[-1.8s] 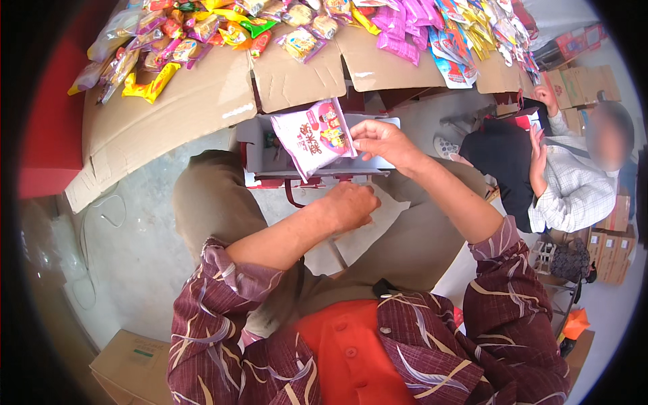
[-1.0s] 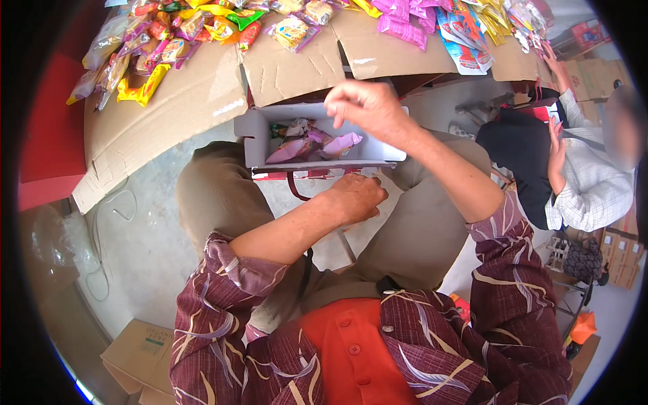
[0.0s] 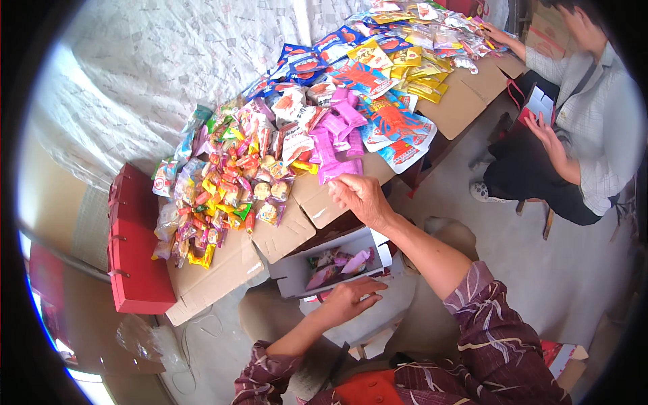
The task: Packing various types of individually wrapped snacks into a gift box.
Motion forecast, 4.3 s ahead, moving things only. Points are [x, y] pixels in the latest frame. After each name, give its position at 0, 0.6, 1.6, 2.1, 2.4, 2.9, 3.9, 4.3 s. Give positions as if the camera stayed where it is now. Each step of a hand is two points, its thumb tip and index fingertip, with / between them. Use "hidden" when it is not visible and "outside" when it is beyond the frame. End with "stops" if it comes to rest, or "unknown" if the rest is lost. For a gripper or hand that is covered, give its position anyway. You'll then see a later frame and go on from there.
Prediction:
dark blue snack pouch: hidden [282, 83] [295, 196] [343, 257] [350, 248] [339, 246] [333, 246] [350, 259]
left hand: [378, 300]/[385, 288] [268, 81]/[273, 89] [249, 191]/[252, 183] [320, 261]/[328, 253] [329, 255]/[336, 247] [313, 249]/[316, 247] [322, 251]/[324, 247] [323, 252]/[323, 247]
right hand: [333, 187]/[338, 194] [330, 177]/[332, 186] [355, 146]/[351, 159] [347, 157]/[345, 169] [346, 157]/[344, 169] [347, 242]/[343, 229] [342, 241]/[343, 239] [340, 234]/[341, 232]

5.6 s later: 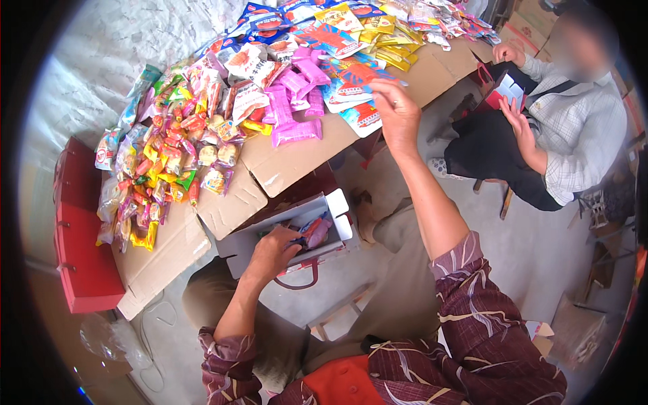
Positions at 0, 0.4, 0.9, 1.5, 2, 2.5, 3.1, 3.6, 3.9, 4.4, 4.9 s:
red gift box with handle: [289, 238] [289, 238] [287, 245] [278, 246] [288, 242] [291, 237] [290, 238] [293, 237] [286, 243] [288, 241] [289, 238]
light blue pouch with red lobster print: [362, 78] [374, 118] [271, 235] [286, 235] [296, 236] [304, 221] [308, 221] [310, 217] [293, 221] [312, 220] [312, 220]
left hand: [299, 249]/[300, 236] [285, 255]/[285, 242] [227, 247]/[227, 242] [231, 250]/[230, 245] [231, 251]/[229, 247] [234, 253]/[234, 248] [236, 257]/[235, 252] [240, 257]/[239, 252] [240, 257]/[238, 251] [239, 257]/[238, 252] [227, 253]/[218, 240]
right hand: [377, 95]/[373, 85] [430, 104]/[429, 92] [318, 209]/[311, 201] [286, 230]/[276, 213] [346, 200]/[340, 190] [325, 208]/[323, 206] [323, 224]/[320, 215] [324, 217]/[321, 214] [298, 218]/[294, 217] [296, 229]/[284, 223] [351, 182]/[349, 174]

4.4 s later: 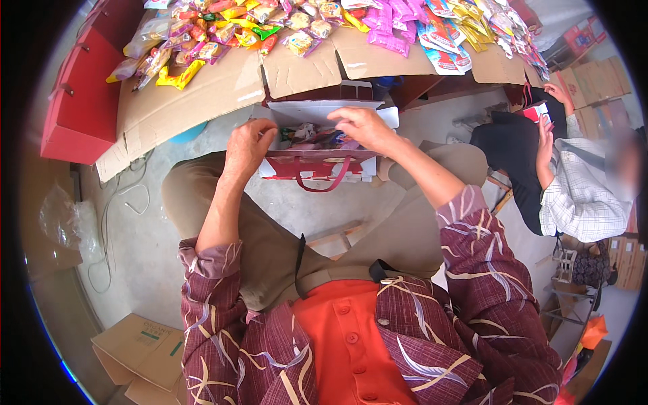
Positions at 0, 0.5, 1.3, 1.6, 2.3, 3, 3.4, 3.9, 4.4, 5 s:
left hand: [273, 132]/[272, 128] [258, 126]/[253, 110] [272, 131]/[260, 108] [273, 125]/[255, 104] [274, 132]/[268, 114] [269, 130]/[267, 111] [273, 134]/[266, 113] [277, 134]/[275, 111] [278, 132]/[279, 117] [275, 128]/[270, 113]
right hand: [341, 127]/[331, 118] [405, 109]/[403, 104] [379, 114]/[374, 114] [379, 104]/[371, 114] [374, 120]/[372, 120] [367, 131]/[373, 127] [368, 131]/[377, 118] [372, 130]/[373, 119] [369, 131]/[369, 126] [341, 130]/[335, 110]

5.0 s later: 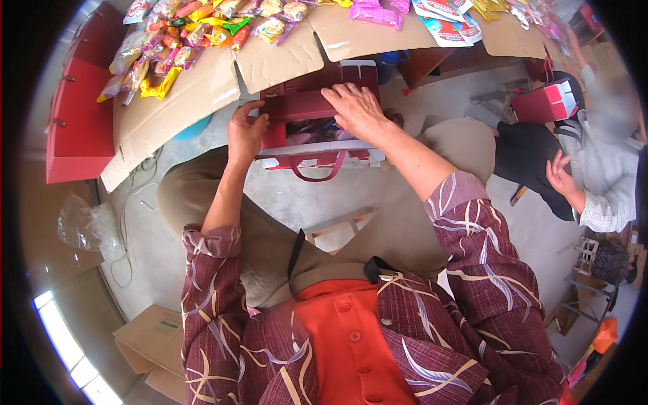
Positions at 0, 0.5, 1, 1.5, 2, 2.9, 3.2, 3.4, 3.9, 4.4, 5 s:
left hand: [266, 119]/[261, 105] [259, 120]/[253, 112] [244, 113]/[255, 117] [260, 116]/[258, 111] [271, 120]/[258, 104] [274, 126]/[266, 109] [270, 127]/[264, 111] [266, 127]/[262, 113] [269, 130]/[264, 107] [274, 125]/[271, 98] [294, 156]/[295, 144]
right hand: [338, 115]/[328, 94] [334, 87]/[338, 89] [333, 102]/[329, 96] [358, 112]/[355, 94] [368, 114]/[367, 99] [370, 115]/[372, 114] [373, 114]/[370, 108] [382, 115]/[375, 106] [367, 124]/[369, 110] [365, 126]/[369, 110] [366, 126]/[369, 118]

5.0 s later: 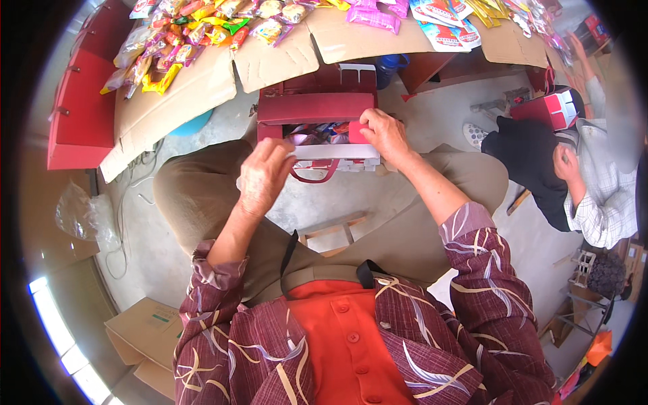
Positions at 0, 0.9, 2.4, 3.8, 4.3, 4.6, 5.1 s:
left hand: [288, 157]/[290, 145] [297, 137]/[300, 125] [270, 123]/[257, 113] [263, 131]/[259, 128] [253, 126]/[249, 122] [253, 131]/[249, 129] [263, 137]/[265, 126]
right hand: [363, 130]/[366, 123] [362, 122]/[364, 123] [367, 123]/[373, 123] [370, 118]/[377, 118] [377, 110]/[382, 108] [385, 105]/[389, 93] [344, 126]/[352, 123]

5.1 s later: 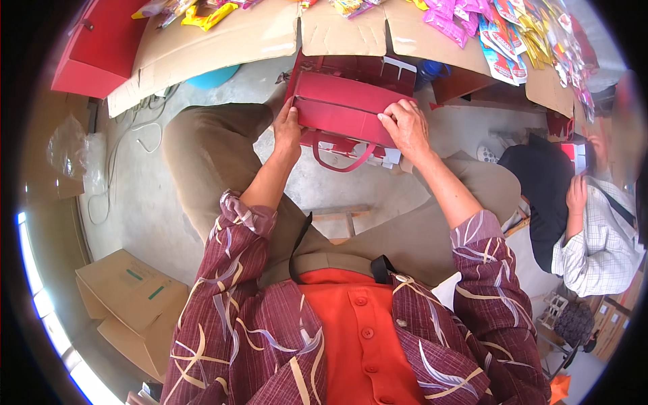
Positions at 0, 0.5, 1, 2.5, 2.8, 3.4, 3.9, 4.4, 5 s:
left hand: [294, 106]/[297, 96] [296, 104]/[297, 95] [318, 111]/[299, 91] [315, 128]/[319, 101] [313, 131]/[320, 103] [309, 133]/[319, 101] [311, 115]/[304, 84] [313, 95]/[299, 78] [294, 80]/[287, 79]
right hand: [382, 117]/[390, 117] [375, 117]/[384, 115] [364, 122]/[369, 117] [366, 119]/[366, 116] [366, 119]/[364, 117] [367, 117]/[363, 117] [384, 113]/[384, 99] [410, 117]/[414, 108] [430, 113]/[426, 111]

